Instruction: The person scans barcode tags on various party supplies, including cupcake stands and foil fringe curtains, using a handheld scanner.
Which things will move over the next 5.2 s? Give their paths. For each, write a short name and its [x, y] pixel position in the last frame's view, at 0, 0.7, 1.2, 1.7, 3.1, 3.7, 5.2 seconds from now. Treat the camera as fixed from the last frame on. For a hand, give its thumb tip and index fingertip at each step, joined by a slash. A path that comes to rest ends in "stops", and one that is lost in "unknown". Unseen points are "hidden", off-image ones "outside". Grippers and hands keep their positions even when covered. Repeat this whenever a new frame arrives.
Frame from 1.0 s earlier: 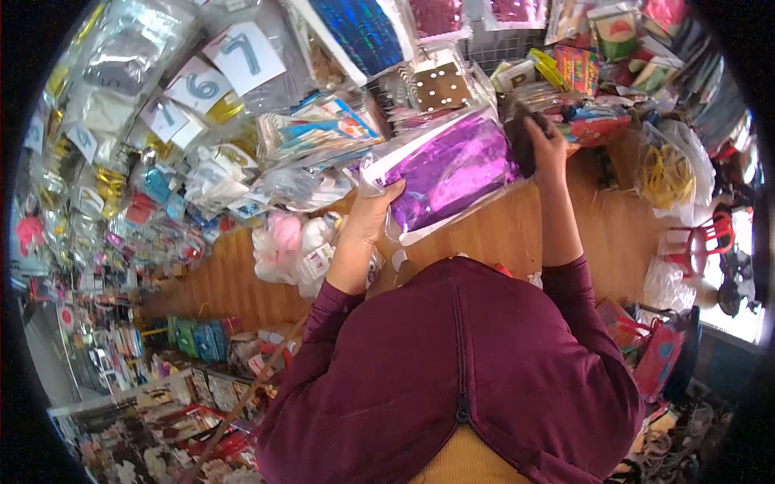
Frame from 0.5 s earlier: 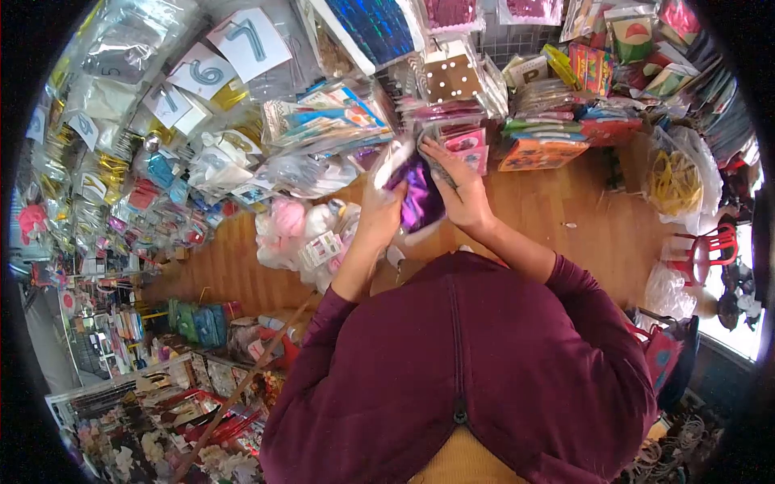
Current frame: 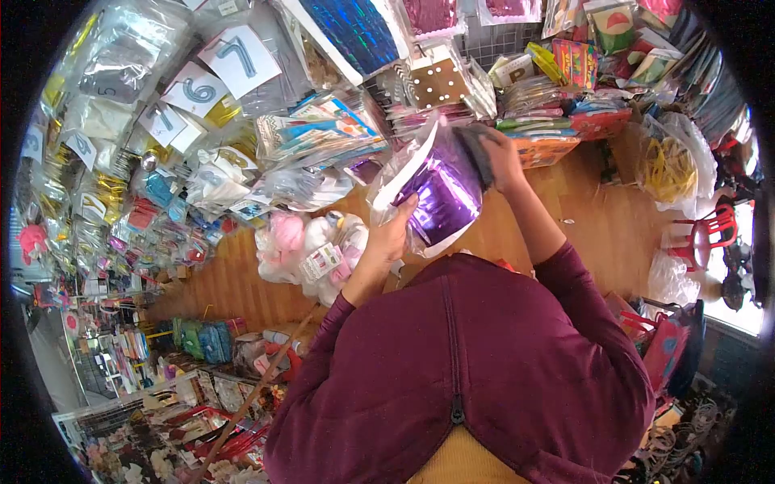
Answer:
purple foil fringe curtain packet: [434, 190] [454, 133] [394, 149] [396, 130] [395, 131] [404, 150] [425, 189]
dark gray cleaning cloth: [475, 151] [486, 182] [418, 163] [397, 178] [499, 89] [411, 122] [462, 136]
left hand: [408, 195]/[407, 175] [384, 177]/[390, 166] [326, 184]/[371, 135] [353, 170]/[375, 156] [357, 165]/[371, 149] [366, 194]/[386, 156] [364, 144]/[382, 121]
right hand: [479, 138]/[472, 131] [492, 137]/[492, 126] [433, 193]/[403, 168] [404, 218]/[375, 183] [523, 72]/[495, 52] [416, 148]/[411, 115] [451, 136]/[450, 119]

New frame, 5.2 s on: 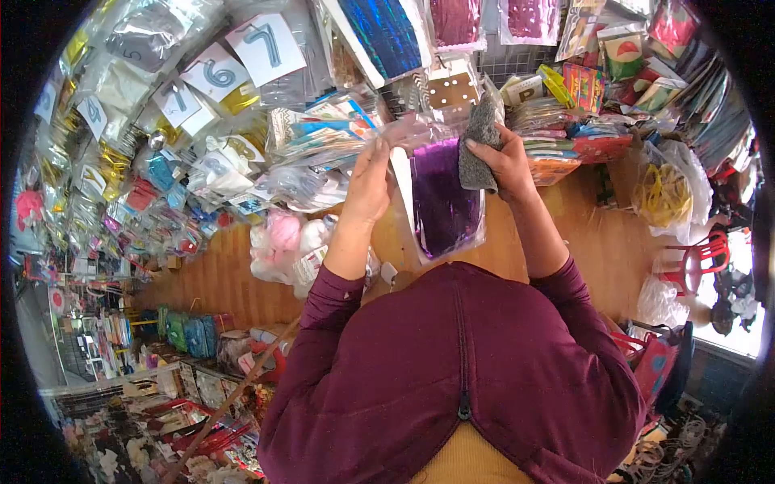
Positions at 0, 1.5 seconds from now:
left hand: [389, 141]/[406, 122] [385, 152]/[420, 133]
right hand: [470, 144]/[469, 128] [476, 162]/[471, 137]

